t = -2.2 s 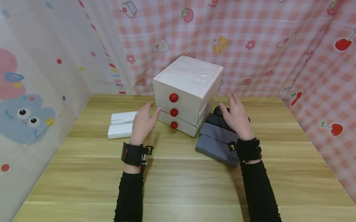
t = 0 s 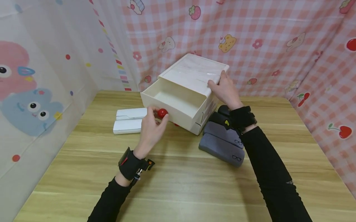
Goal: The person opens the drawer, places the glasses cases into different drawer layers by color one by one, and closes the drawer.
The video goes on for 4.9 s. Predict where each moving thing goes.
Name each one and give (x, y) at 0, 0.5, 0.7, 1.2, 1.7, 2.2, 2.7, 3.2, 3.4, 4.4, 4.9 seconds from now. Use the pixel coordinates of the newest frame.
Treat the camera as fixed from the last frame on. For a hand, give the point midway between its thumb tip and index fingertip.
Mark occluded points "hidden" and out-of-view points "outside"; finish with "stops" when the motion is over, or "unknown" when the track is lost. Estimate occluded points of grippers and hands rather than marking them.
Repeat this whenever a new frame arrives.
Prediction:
white drawer with red knob: (162, 113) (157, 122) stops
white glasses case with logo: (130, 126) (130, 126) (130, 126) (130, 126) (136, 125) (138, 126) (135, 121) (127, 90) (133, 80) (181, 105) (183, 101)
left hand: (164, 113) (159, 122) (160, 123) (144, 127) (137, 126) (138, 126) (133, 121) (124, 95) (129, 85) (176, 105) (176, 100)

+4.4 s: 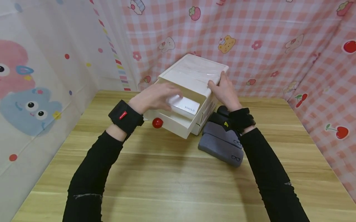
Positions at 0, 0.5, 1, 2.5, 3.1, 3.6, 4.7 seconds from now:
white glasses case with logo: (181, 105) (182, 101) (183, 98) (183, 93) stops
white glasses case: (131, 114) (131, 114) (131, 114) (131, 114) (137, 115) (136, 116) (135, 82)
left hand: (176, 106) (176, 101) (176, 103) (145, 98) (143, 115) (142, 115) (135, 85)

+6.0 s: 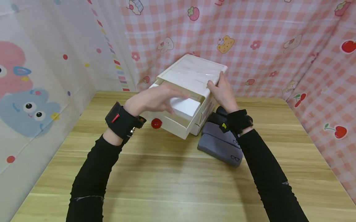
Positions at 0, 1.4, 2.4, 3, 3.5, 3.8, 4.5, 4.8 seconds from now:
white drawer with red knob: (156, 123) (156, 123) (158, 116) (170, 104) (177, 96) stops
left hand: (181, 107) (161, 108) (161, 117) (172, 104) (178, 97) (178, 97) (169, 75) (170, 76)

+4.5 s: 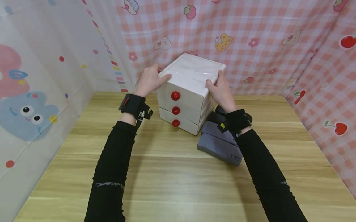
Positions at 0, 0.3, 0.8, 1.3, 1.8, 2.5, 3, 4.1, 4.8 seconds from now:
white drawer with red knob: (176, 110) (176, 110) (176, 110) (176, 110) (175, 110) (175, 110) (174, 111) (160, 128) (153, 136)

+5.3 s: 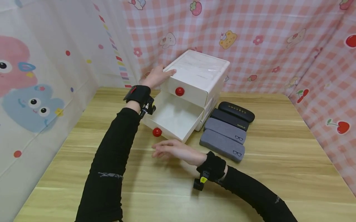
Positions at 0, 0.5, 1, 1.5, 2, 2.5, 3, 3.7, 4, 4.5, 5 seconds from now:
gray glasses case: (222, 145) (222, 145) (222, 145) (218, 145) (218, 144) (220, 147) (220, 133) (185, 101) (176, 94) (172, 100) (171, 102)
right hand: (155, 146) (194, 146) (214, 136) (215, 142) (216, 141) (218, 143) (221, 132) (189, 103) (181, 98) (175, 101) (174, 105)

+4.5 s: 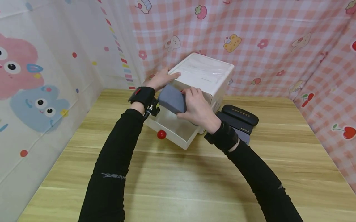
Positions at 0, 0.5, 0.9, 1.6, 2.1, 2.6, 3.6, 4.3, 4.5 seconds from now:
gray glasses case: (177, 102) (176, 105) (174, 106) (174, 115) (180, 114) (183, 106) (187, 107) stops
gray glasses case: (242, 136) (242, 136) (242, 136) (242, 136) (242, 136) (242, 136) (242, 136) (227, 134) (226, 134)
right hand: (179, 104) (178, 107) (177, 111) (174, 115) (174, 125) (177, 117) (206, 119) (224, 132) (225, 133)

